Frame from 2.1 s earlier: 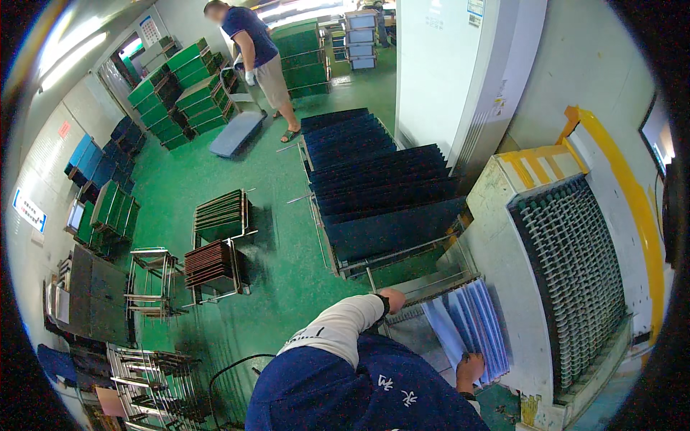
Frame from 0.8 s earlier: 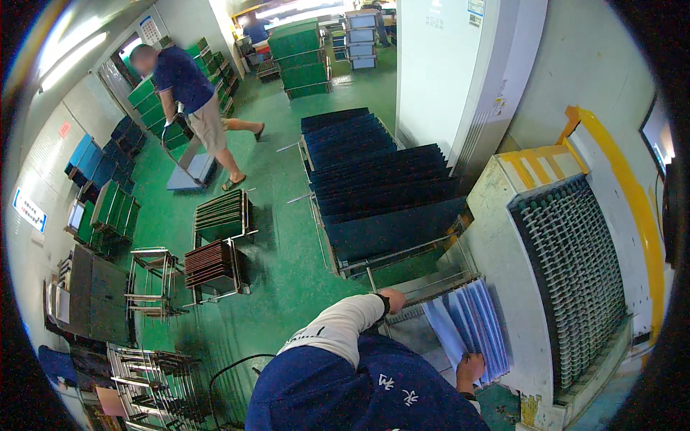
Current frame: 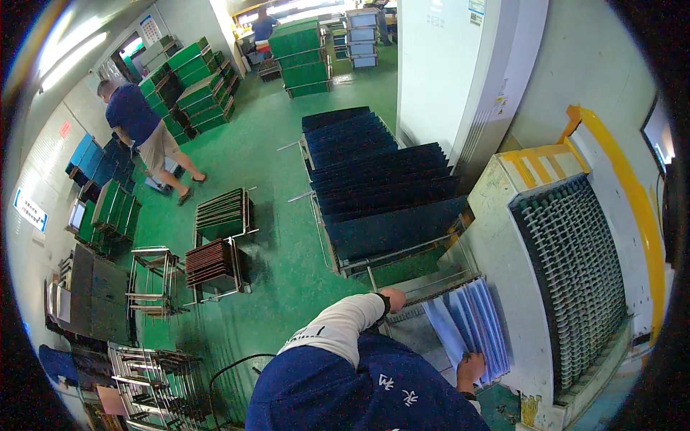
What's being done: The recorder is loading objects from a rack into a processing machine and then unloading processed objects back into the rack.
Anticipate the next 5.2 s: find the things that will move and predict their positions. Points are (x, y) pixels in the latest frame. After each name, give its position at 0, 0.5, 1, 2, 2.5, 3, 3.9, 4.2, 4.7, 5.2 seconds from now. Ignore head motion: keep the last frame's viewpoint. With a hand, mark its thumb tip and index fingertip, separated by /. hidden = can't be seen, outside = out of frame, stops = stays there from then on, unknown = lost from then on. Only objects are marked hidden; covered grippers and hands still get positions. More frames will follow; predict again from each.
light blue copper-edged panel: (444, 336) (444, 336) (444, 336) (444, 336) (449, 338) (455, 338) (564, 308) (586, 310) (594, 319) (596, 319)
light blue copper-edged panel: hidden hidden hidden hidden (458, 332) (465, 328) (542, 263) (560, 262) (574, 249) (576, 249)
left hand: (392, 310)/(394, 306) (391, 310)/(392, 306) (390, 309)/(392, 306) (392, 308)/(390, 307) (382, 304)/(385, 300) (383, 305)/(384, 297) (521, 251)/(520, 252) (540, 255)/(550, 234) (546, 267)/(560, 247) (548, 259)/(562, 243)
right hand: (466, 357)/(471, 357) (467, 357)/(470, 357) (466, 357)/(469, 357) (464, 354)/(468, 354) (457, 361)/(458, 360) (466, 361)/(466, 361) (574, 338)/(568, 338) (568, 339)/(579, 340) (561, 344)/(574, 346) (566, 345)/(578, 344)

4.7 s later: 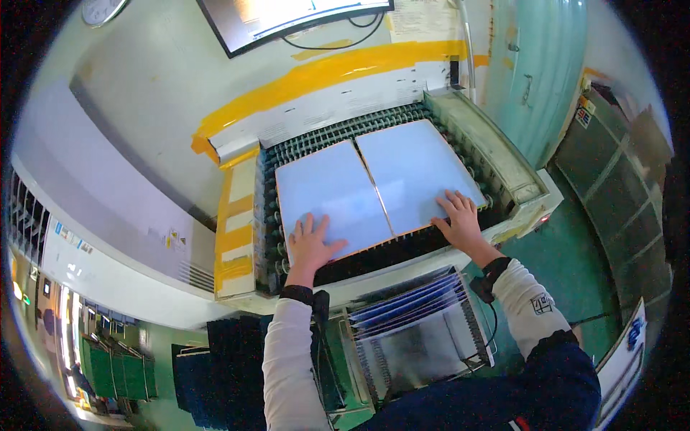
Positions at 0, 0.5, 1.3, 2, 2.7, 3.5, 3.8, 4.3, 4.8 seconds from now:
light blue copper-edged panel: (416, 175) (416, 170) (404, 130) stops
light blue copper-edged panel: (330, 203) (329, 197) (330, 149) stops
light blue copper-edged panel: hidden hidden (425, 314) (425, 314) (425, 314) (404, 317) (423, 307) (416, 313) (398, 296)
light blue copper-edged panel: hidden hidden hidden hidden hidden (403, 311) (423, 301) (418, 308) (408, 294)
small black control knob: hidden hidden (559, 219) (532, 236) (532, 235) stops
left hand: (343, 245)/(324, 218) (335, 239)/(321, 214) (413, 336)/(408, 318) (406, 331)/(404, 317) (408, 331)/(406, 319) (392, 335)/(385, 335) (403, 330)/(394, 333) (387, 345)/(381, 338) (369, 326)/(371, 320)
right hand: (436, 221)/(442, 199) (438, 215)/(441, 197) (499, 249)/(496, 245) (531, 237)/(530, 236) (529, 236)/(528, 237) (527, 235)/(526, 236) (530, 233)/(525, 236) (531, 231)/(524, 235) (510, 251)/(501, 265)

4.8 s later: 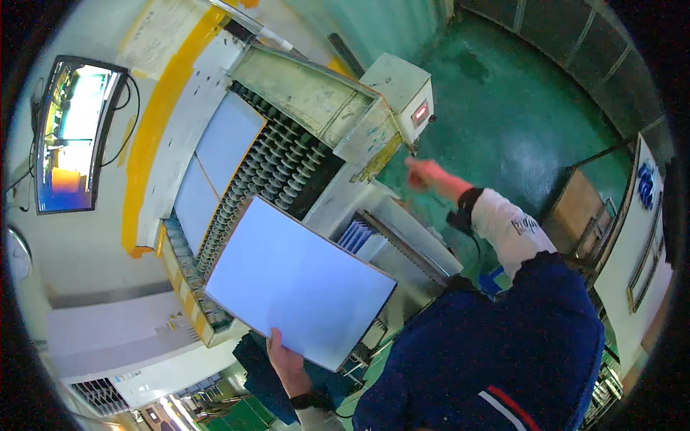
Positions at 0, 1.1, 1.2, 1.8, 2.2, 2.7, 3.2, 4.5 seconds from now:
light blue copper-edged panel: (299, 282) (293, 211) (293, 208) (269, 187) (263, 181) (259, 180) (245, 113) (245, 113)
light blue copper-edged panel: (301, 280) (238, 297) (239, 294) (221, 278) (219, 258) (220, 254) (216, 178) (216, 178)
left hand: (272, 330)/(279, 320) (227, 305)/(232, 296) (223, 303)/(227, 296) (263, 284)/(238, 274) (249, 273)/(226, 261) (254, 274)/(235, 263) (323, 310)/(318, 305) (361, 323)/(361, 322)
right hand: (410, 159)/(410, 178) (355, 199)/(358, 193) (353, 192)/(357, 186) (312, 207)/(301, 180) (299, 200)/(292, 174) (296, 233)/(301, 222) (443, 115)/(439, 124) (432, 116)/(432, 119)

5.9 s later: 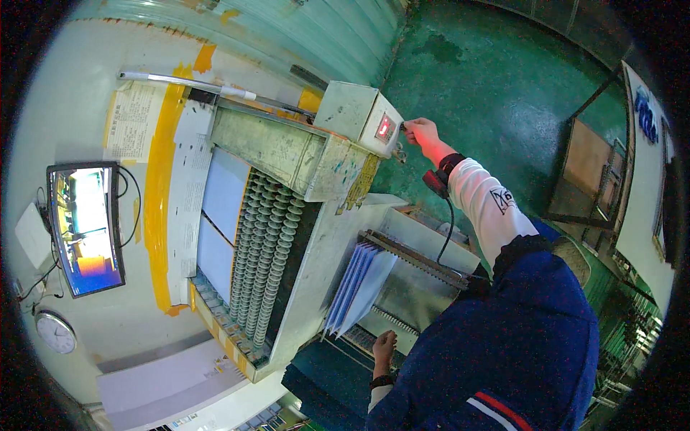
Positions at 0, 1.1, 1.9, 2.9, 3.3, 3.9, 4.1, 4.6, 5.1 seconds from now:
left hand: (392, 333)/(392, 332) (393, 332)/(393, 331) (393, 332)/(392, 330) (393, 331)/(393, 330) (394, 331)/(394, 329) (400, 333)/(399, 333) (401, 336)/(400, 335) (407, 336)/(407, 334) (397, 332)/(397, 329)
right hand: (404, 122)/(406, 125) (405, 123)/(406, 124) (405, 122)/(406, 124) (405, 121)/(407, 124) (406, 121)/(407, 125) (373, 233)/(376, 228) (377, 282)/(369, 276) (375, 274)/(368, 272) (376, 278)/(377, 274)

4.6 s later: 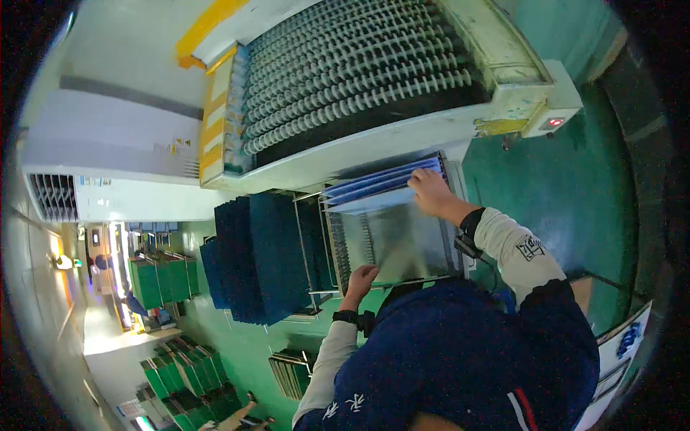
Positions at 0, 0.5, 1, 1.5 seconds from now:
light blue copper-edged panel: (377, 200) (387, 199) (355, 124) (378, 58)
light blue copper-edged panel: (377, 192) (376, 196) (331, 131) (286, 102)
left hand: (376, 269)/(374, 267) (374, 258)/(372, 255) (359, 215)/(367, 208) (271, 134)/(281, 133)
right hand: (419, 195)/(414, 187) (413, 198)/(415, 196) (409, 124)/(415, 131) (424, 53)/(429, 61)

